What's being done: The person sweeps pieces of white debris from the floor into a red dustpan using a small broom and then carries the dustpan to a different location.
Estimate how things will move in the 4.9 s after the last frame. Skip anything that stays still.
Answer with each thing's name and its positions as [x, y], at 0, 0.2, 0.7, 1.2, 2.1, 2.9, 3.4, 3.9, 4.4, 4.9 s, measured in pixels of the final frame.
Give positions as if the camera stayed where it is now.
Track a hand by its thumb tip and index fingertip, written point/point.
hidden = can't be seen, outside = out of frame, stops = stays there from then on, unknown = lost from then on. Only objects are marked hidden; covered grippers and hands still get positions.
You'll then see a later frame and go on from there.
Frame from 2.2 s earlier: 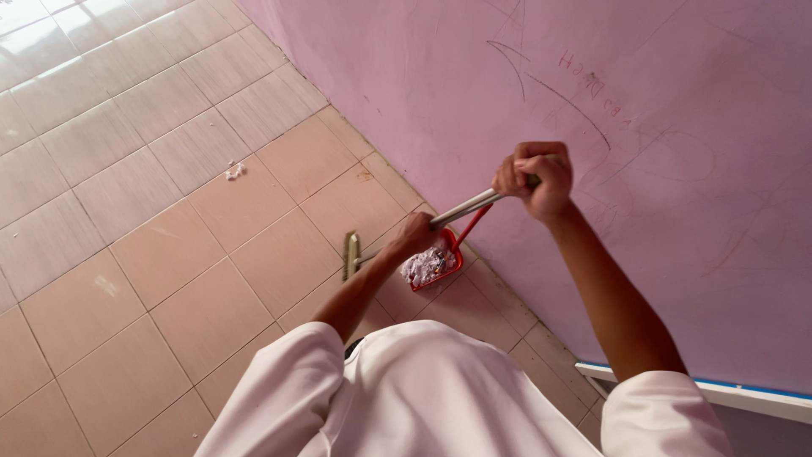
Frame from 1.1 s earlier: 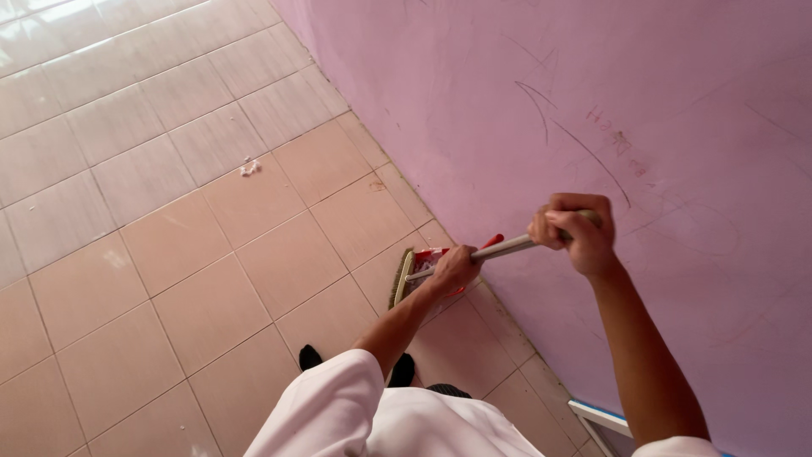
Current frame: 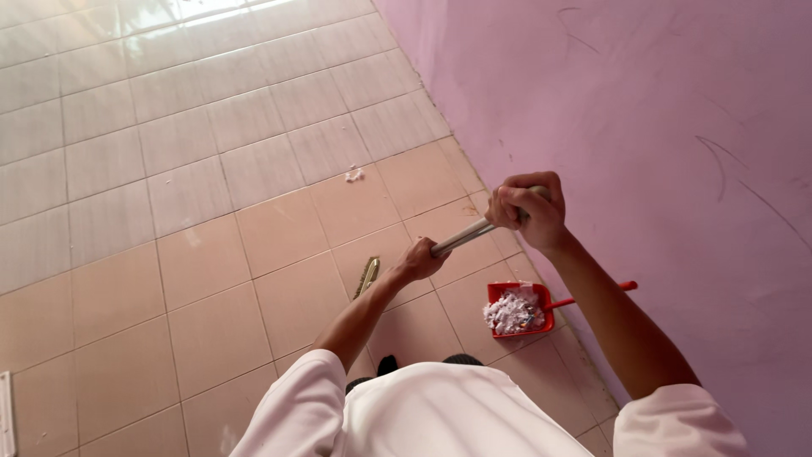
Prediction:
broom with olive head and metal handle: [441, 248] [433, 247] [422, 248] [415, 187] [405, 119] [390, 112] [379, 138] [388, 147] [438, 136] [444, 141]
left hand: [449, 250]/[438, 261] [443, 247]/[431, 258] [435, 251]/[422, 262] [423, 204]/[412, 215] [420, 151]/[407, 160] [403, 147]/[397, 147] [392, 172]/[385, 169] [402, 183]/[394, 182] [456, 179]/[450, 181] [460, 179]/[444, 183]
right hand: [508, 190]/[524, 213] [494, 191]/[511, 215] [488, 192]/[501, 214] [477, 110]/[491, 130] [456, 33]/[463, 56] [407, 66]/[407, 86] [398, 97]/[397, 118] [410, 105]/[408, 126] [463, 61]/[462, 85] [510, 71]/[506, 95]

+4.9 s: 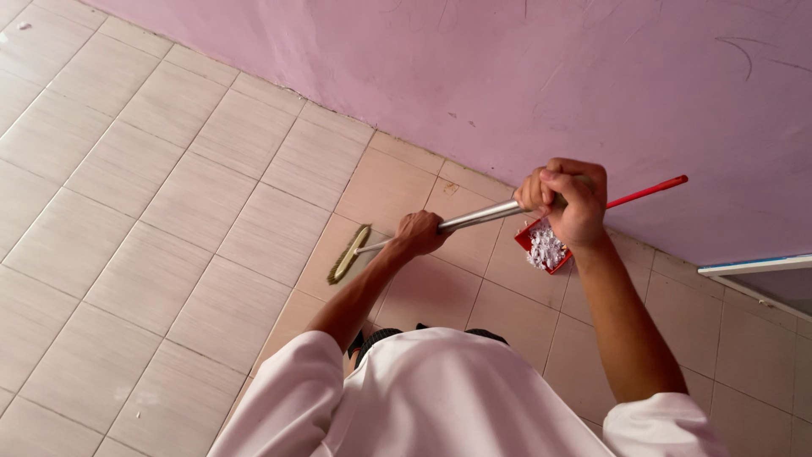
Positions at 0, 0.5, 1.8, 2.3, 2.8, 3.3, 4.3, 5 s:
broom with olive head and metal handle: [448, 225] [419, 241] [416, 248] [440, 258] [434, 267] [413, 276] [402, 300] [410, 269]
left hand: [455, 229]/[437, 237] [423, 248]/[415, 255] [412, 249]/[408, 249] [443, 261]/[434, 265] [437, 266]/[428, 272] [410, 272]/[402, 281] [400, 298]/[399, 297] [405, 271]/[402, 274]
right hand: [550, 175]/[558, 200] [486, 198]/[497, 217] [485, 228]/[492, 244] [503, 229]/[510, 248] [528, 239]/[532, 258] [498, 260]/[501, 276] [451, 304]/[458, 316] [468, 255]/[478, 268]

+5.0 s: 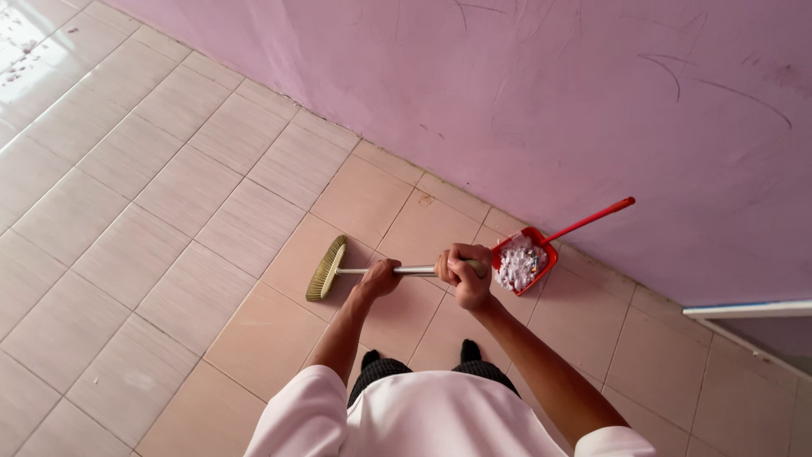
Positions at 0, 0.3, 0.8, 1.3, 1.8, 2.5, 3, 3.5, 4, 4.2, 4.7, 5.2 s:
broom with olive head and metal handle: [402, 270] [429, 247] [500, 210] [534, 203] [487, 219] [436, 260] [440, 264] [449, 223] [482, 198] [497, 192] [523, 191] [483, 189]
small clump of white paper: [469, 250] [469, 250] [469, 250] [469, 250] [469, 250] [469, 250] [469, 250] [469, 250] [486, 229] hidden hidden hidden
left hand: [402, 271]/[399, 274] [420, 250]/[418, 255] [493, 221]/[489, 226] [526, 215]/[521, 218] [483, 227]/[474, 236] [438, 265]/[430, 269] [436, 267]/[429, 272] [437, 228]/[434, 232] [472, 206]/[471, 206] [490, 193]/[490, 202] [510, 189]/[508, 201] [470, 197]/[468, 205]
right hand: [452, 260]/[463, 273] [489, 229]/[500, 245] [586, 153]/[594, 175] [642, 133]/[650, 157] [581, 145]/[591, 165] [496, 206]/[494, 232] [493, 216]/[495, 242] [523, 168]/[527, 186] [554, 138]/[560, 158] [555, 130]/[568, 152] [618, 116]/[624, 144] [574, 102]/[577, 125]

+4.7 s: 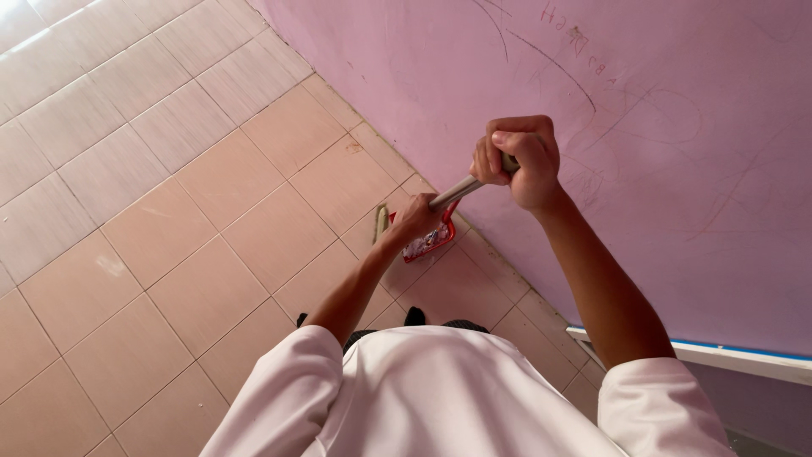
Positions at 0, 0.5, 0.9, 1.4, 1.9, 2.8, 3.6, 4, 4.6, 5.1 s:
broom with olive head and metal handle: [440, 202] [413, 194] [442, 184] [495, 174] [436, 196] [240, 271] [87, 206] [41, 164] outside outside
left hand: [446, 200]/[444, 211] [413, 200]/[411, 209] [443, 187]/[441, 196] [491, 183]/[484, 191] [436, 192]/[437, 199] [266, 259]/[264, 276] [153, 214]/[162, 232] [110, 183]/[117, 204] [39, 165]/[46, 184] outside
right hand: [502, 140]/[508, 169] [488, 121]/[489, 145] [514, 108]/[519, 130] [606, 86]/[603, 123] [528, 142]/[534, 156] [253, 205]/[282, 207] outside/[27, 89] outside outside outside

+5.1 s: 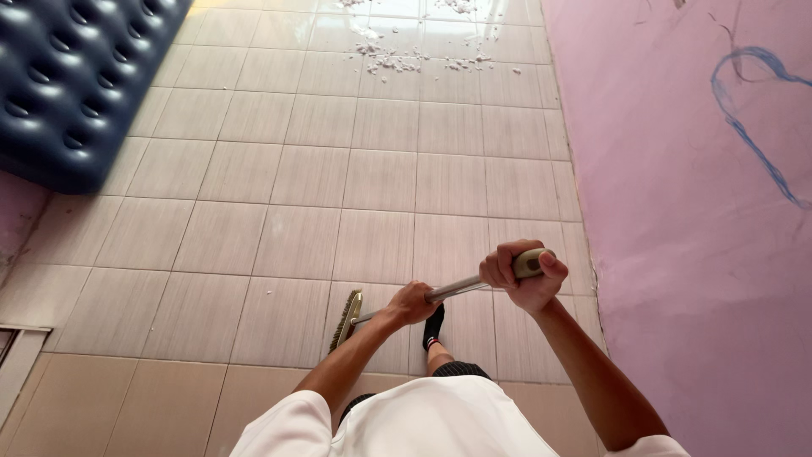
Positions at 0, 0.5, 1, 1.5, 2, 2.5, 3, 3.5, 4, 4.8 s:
broom with olive head and metal handle: [438, 293] [438, 233] [431, 171] [391, 116] [365, 65] outside outside outside outside outside
left hand: [442, 298]/[429, 312] [435, 245]/[426, 260] [427, 192]/[417, 205] [401, 148]/[391, 161] [381, 103]/[370, 117] [372, 33]/[363, 46] outside outside outside outside/[336, 2]
right hand: [548, 254]/[518, 281] [539, 178]/[516, 207] [522, 105]/[503, 140] [459, 30]/[449, 68] outside/[417, 6] outside outside outside outside outside

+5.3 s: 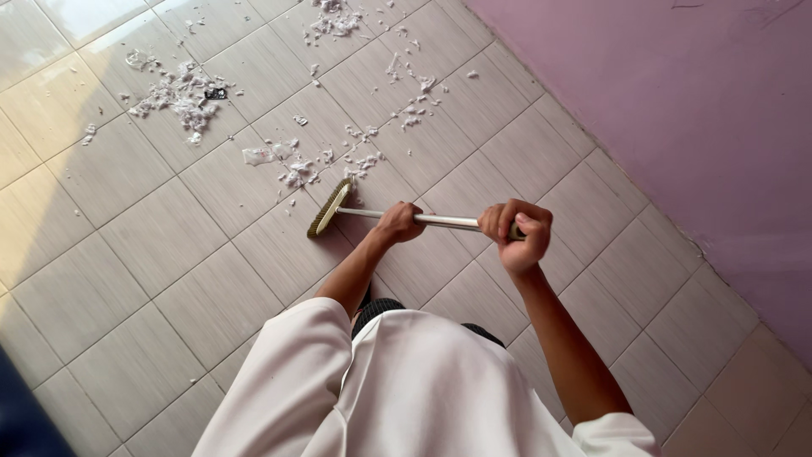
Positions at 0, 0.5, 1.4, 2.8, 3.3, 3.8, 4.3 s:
broom with olive head and metal handle: [426, 218] [562, 253] [530, 233] [583, 266] [679, 330] [620, 299] [634, 298]
small bunch of white paper shreds: [358, 198] [475, 216] [477, 257] hidden hidden hidden hidden
left hand: [428, 218]/[420, 225] [555, 254]/[540, 254] [529, 239]/[503, 241] [555, 261]/[546, 259] [640, 315]/[623, 311] [581, 283]/[566, 284] [587, 282]/[580, 283]
right hand: [520, 221]/[511, 235] [736, 268]/[711, 286] [691, 242]/[664, 263] [731, 308]/[709, 325] outside outside/[792, 374] outside/[797, 356]

